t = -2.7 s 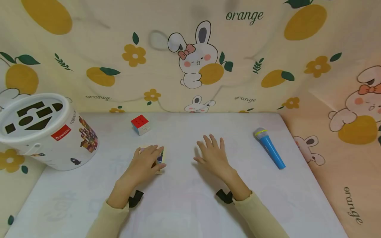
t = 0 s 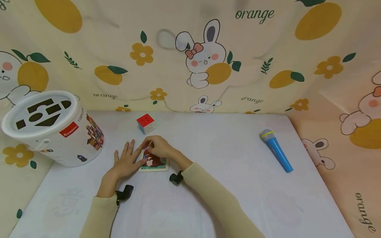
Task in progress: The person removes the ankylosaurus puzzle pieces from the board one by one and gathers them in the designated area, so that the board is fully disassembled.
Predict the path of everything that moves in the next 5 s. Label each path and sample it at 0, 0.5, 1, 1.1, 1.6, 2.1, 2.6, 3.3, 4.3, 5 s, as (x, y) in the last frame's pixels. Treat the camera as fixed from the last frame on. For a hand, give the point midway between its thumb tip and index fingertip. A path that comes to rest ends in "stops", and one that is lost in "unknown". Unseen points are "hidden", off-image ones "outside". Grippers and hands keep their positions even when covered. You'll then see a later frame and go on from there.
purple and red-brown corner puzzle piece: (147, 152) (147, 152) (147, 151) (147, 151) (147, 149) (146, 150) (154, 145) (175, 147) (178, 149) (179, 149)
right hand: (149, 148) (150, 151) (149, 152) (148, 150) (149, 147) (148, 148) (158, 141) (179, 144) (182, 146) (182, 146)

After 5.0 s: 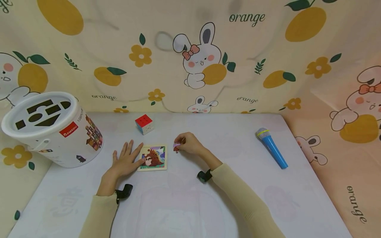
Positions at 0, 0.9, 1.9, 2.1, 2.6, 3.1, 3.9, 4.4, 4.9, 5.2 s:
right hand: (180, 146) (169, 142) (152, 146) (152, 147) (151, 150) (151, 151) (152, 153) (153, 154) (154, 154) (153, 151)

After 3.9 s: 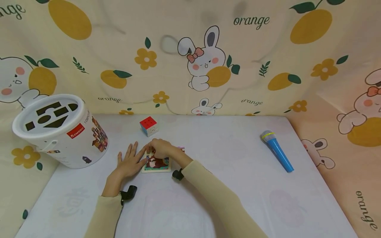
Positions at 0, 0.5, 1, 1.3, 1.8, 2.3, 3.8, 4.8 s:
purple, brown and yellow edge puzzle piece: hidden (154, 151) (154, 151) (156, 149) (157, 151) (157, 150) (158, 149) (168, 144)
right hand: (156, 155) (158, 156) (158, 156) (158, 153) (158, 153) (160, 151) (159, 149) (173, 141)

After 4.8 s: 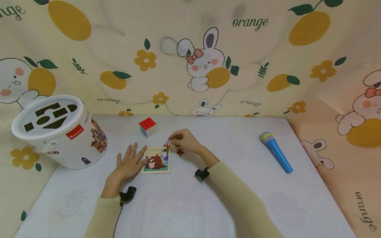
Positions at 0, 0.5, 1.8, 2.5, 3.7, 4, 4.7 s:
purple, brown and yellow edge puzzle piece: (167, 145) (178, 144) (193, 150) (194, 150) hidden hidden hidden
left hand: (150, 153) (150, 153) (150, 153) (150, 153) (150, 162) stops
right hand: (172, 142) (183, 140) (197, 147) (198, 148) (177, 147) (170, 149) (166, 154)

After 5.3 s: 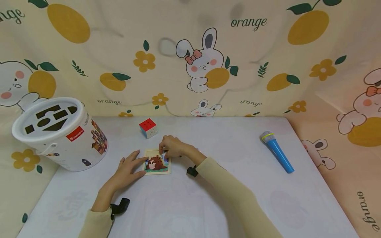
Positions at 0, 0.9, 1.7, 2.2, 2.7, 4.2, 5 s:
lilac and green corner puzzle piece: (164, 155) (164, 153) (165, 149) (183, 144) (199, 146) (208, 152) (208, 152)
right hand: (166, 157) (165, 153) (168, 147) (186, 142) (203, 144) (211, 149) (210, 151)

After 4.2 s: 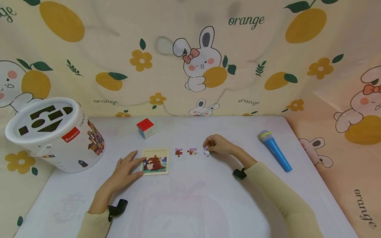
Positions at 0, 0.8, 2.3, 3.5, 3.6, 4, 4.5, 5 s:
right hand: (209, 149) (208, 151) (165, 156) (153, 162) (153, 163) (154, 165) (152, 165) (152, 162)

